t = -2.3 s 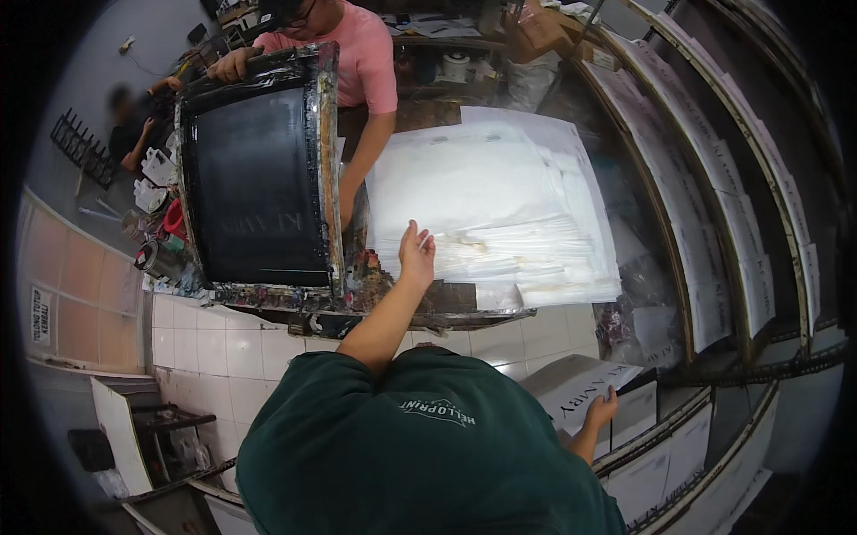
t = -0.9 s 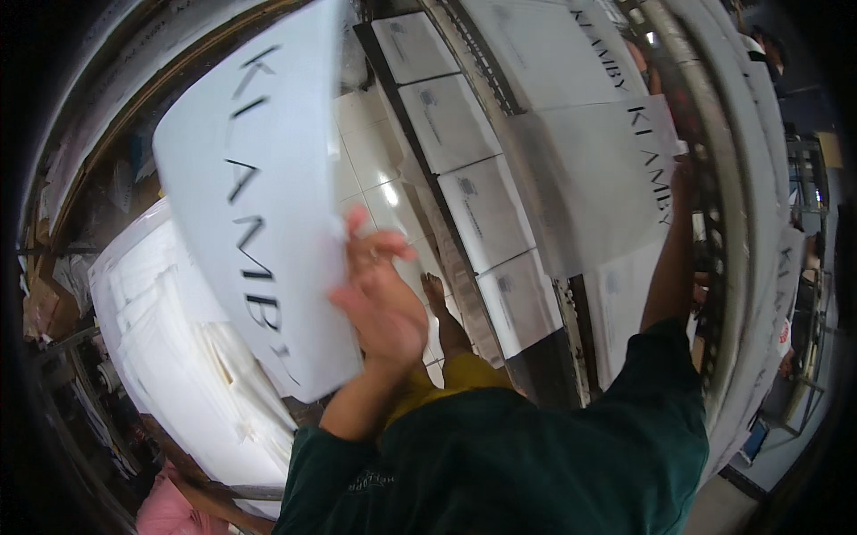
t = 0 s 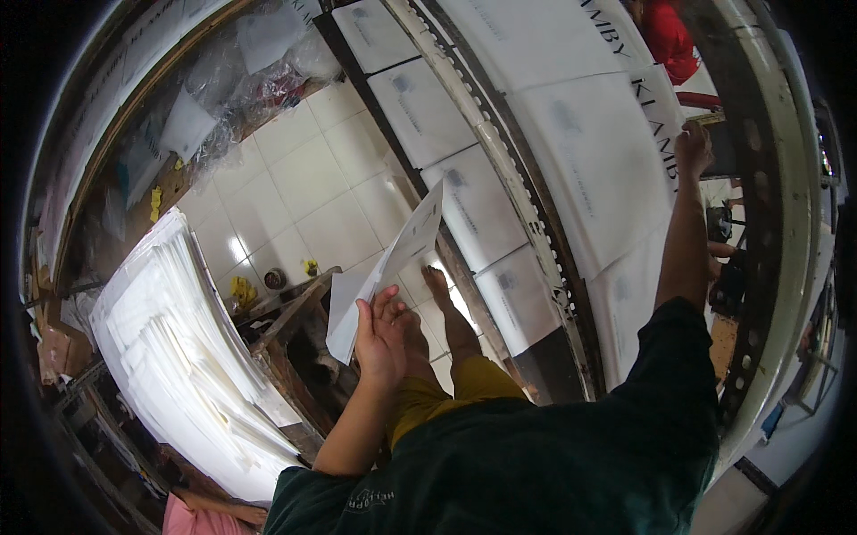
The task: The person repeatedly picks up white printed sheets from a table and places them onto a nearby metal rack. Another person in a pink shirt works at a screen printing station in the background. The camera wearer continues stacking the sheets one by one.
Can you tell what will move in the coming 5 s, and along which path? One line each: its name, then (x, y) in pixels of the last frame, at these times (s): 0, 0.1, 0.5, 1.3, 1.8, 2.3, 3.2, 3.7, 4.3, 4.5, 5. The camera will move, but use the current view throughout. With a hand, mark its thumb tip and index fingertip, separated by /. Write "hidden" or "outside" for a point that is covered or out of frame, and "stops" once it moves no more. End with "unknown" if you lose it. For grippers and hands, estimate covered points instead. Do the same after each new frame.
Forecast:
white KLAMBY printed sheet: (596, 167) (600, 169) (614, 207) stops
white KLAMBY printed sheet: (386, 274) (385, 278) (364, 302) (336, 267) (390, 218) (393, 175) (403, 160) (407, 166) (415, 169) (420, 172) (413, 223)
left hand: (356, 301)/(386, 290) (356, 309)/(381, 296) (328, 350)/(357, 331) (291, 431)/(324, 397) (284, 505)/(290, 471) (281, 473)/(285, 435) (277, 480)/(278, 445) (279, 484)/(280, 452) (270, 499)/(265, 482) (270, 495)/(269, 481) (258, 475)/(249, 460)
right hand: (689, 134)/(685, 128) (679, 138)/(679, 131) (500, 251)/(499, 242) (327, 269)/(317, 258) (385, 164)/(374, 149) (400, 152)/(393, 146) (418, 176)/(410, 173) (426, 187)/(417, 182) (436, 187)/(429, 183) (441, 189)/(435, 185) (396, 217)/(398, 210)

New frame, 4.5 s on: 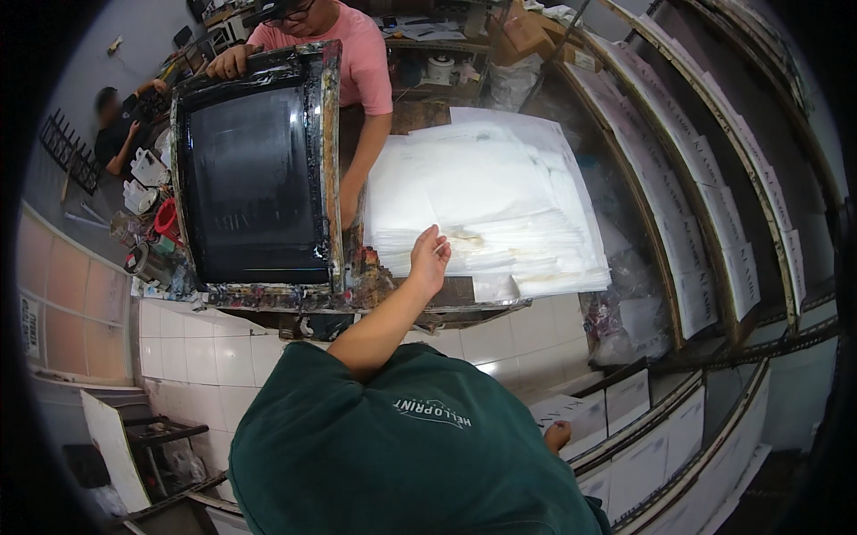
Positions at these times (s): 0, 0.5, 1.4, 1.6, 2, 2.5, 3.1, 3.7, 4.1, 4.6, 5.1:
white KLAMBY printed sheet: (560, 416) (542, 408) (479, 512) outside outside outside outside stops
white KLAMBY printed sheet: hidden (391, 177) (573, 370) (562, 416) (505, 430) (488, 425) (478, 431) (471, 439) (469, 420) (476, 454) (476, 454)
left hand: (434, 228)/(436, 232) (404, 199)/(417, 200) (541, 368)/(553, 375) (512, 402)/(525, 414) (485, 402)/(488, 420) (471, 398)/(471, 411) (466, 393)/(463, 406) (471, 394)/(469, 409) (446, 431)/(442, 439) (442, 381)/(442, 388) (431, 298)/(433, 301)
right hand: (555, 427)/(557, 424) (557, 402)/(559, 404) outside outside outside outside outside (455, 428)/(483, 426) (488, 429)/(498, 429) (512, 455)/(525, 453) (510, 462)/(522, 457)

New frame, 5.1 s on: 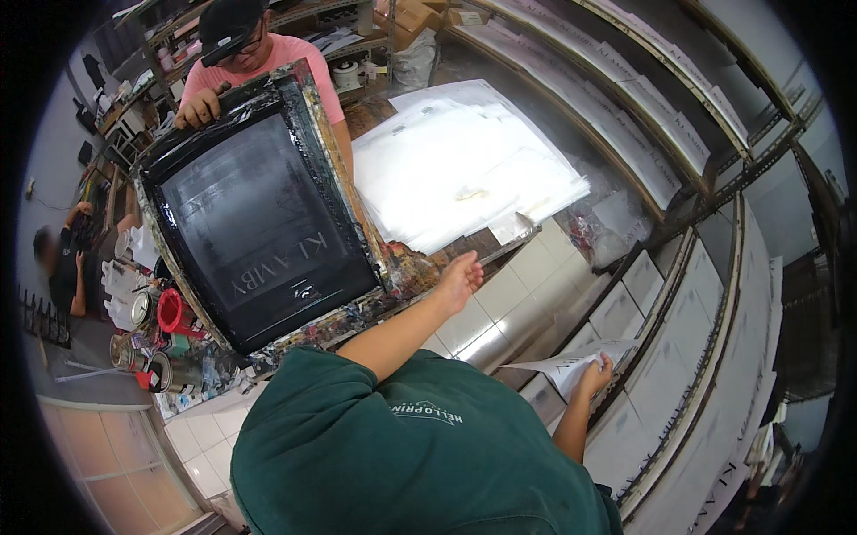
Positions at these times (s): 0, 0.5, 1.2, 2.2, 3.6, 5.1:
white KLAMBY printed sheet: (569, 368) (563, 374) (542, 427) outside (529, 532) (529, 532)
white KLAMBY printed sheet: hidden (358, 182) (548, 196) (512, 392) (501, 402) (528, 428)
left hand: (474, 254)/(474, 257) (407, 192)/(424, 200) (543, 203)/(555, 208) (503, 386)/(507, 396) (497, 393)/(502, 403) (489, 321)/(492, 332)
right hand: (594, 363)/(600, 354) (585, 378)/(593, 368) (560, 480)/(567, 474) outside (510, 425)/(522, 415) (560, 432)/(566, 423)

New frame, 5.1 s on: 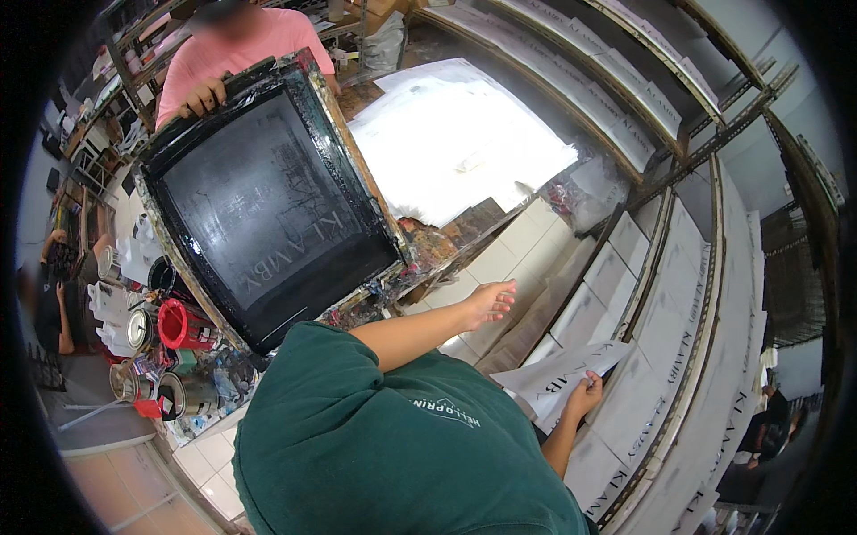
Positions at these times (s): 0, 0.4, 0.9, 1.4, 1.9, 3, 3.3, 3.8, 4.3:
white KLAMBY printed sheet: (560, 381) (560, 381) (568, 371) (605, 363) (527, 507) outside outside stops
white KLAMBY printed sheet: hidden hidden (370, 163) (469, 153) (558, 286) (520, 405) (527, 398) (550, 361) (545, 316)
left hand: (514, 283)/(514, 294) (485, 233)/(486, 238) (406, 156)/(421, 160) (478, 153)/(498, 160) (550, 289)/(562, 296) (514, 376)/(520, 385) (518, 367)/(522, 376) (534, 327)/(540, 340) (544, 296)/(549, 312)
right hand: (585, 382)/(588, 374) (578, 389)/(582, 381) (581, 395)/(584, 388) (572, 432)/(595, 425) outside outside outside outside (559, 361)/(570, 349)

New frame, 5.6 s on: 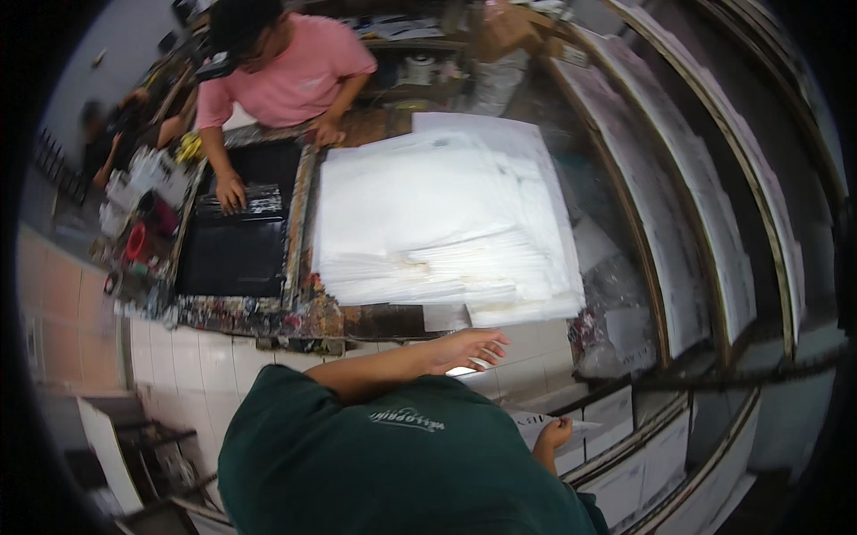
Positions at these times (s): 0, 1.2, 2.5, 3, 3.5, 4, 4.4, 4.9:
white KLAMBY printed sheet: (542, 428) (583, 327) (590, 343) (606, 367) (609, 411) (602, 434) (605, 430) (617, 413)
white KLAMBY printed sheet: hidden (297, 193) (419, 183) (669, 228) (624, 280) (580, 317) (556, 335) (557, 338)
left hand: (497, 331)/(509, 345) (511, 251)/(521, 254) (415, 179)/(429, 177) (655, 238)/(644, 238) (632, 307)/(633, 303) (579, 322)/(577, 327) (558, 325)/(558, 333) (555, 327)/(556, 336)
right hand: (559, 423)/(563, 419) (599, 341)/(599, 333) (597, 366)/(601, 357) (604, 412)/(611, 407) (615, 454)/(619, 454) (614, 474)/(618, 474) (616, 465)/(620, 468) (596, 428)/(601, 438)

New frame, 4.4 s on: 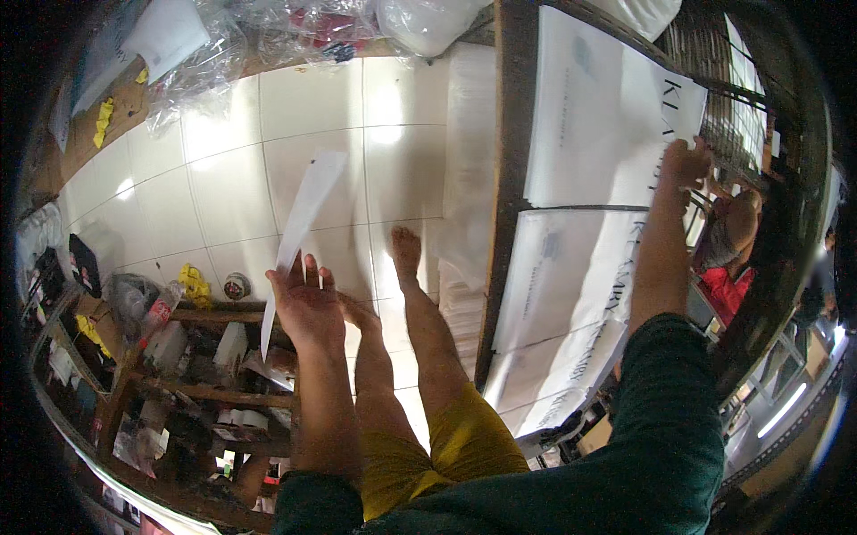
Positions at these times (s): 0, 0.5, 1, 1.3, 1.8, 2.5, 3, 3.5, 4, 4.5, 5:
white KLAMBY printed sheet: (297, 234) (304, 240) (327, 310) outside outside outside outside outside (458, 520) (559, 273) (579, 252)
white KLAMBY printed sheet: hidden hidden hidden hidden hidden outside outside outside hidden outside (373, 395)
left hand: (266, 272)/(288, 254) (269, 293)/(294, 273) (302, 350)/(329, 320) (335, 456)/(378, 425) outside outside outside (218, 519)/(205, 507) unknown
right hand: (683, 145)/(693, 140) (594, 148)/(619, 143) (452, 327)/(457, 286) (389, 507)/(358, 461) (612, 370)/(656, 266) (436, 262)/(424, 104) (417, 230)/(348, 108) (531, 485)/(534, 474) (545, 419)/(542, 407) (632, 301)/(641, 291) (658, 268)/(663, 259)

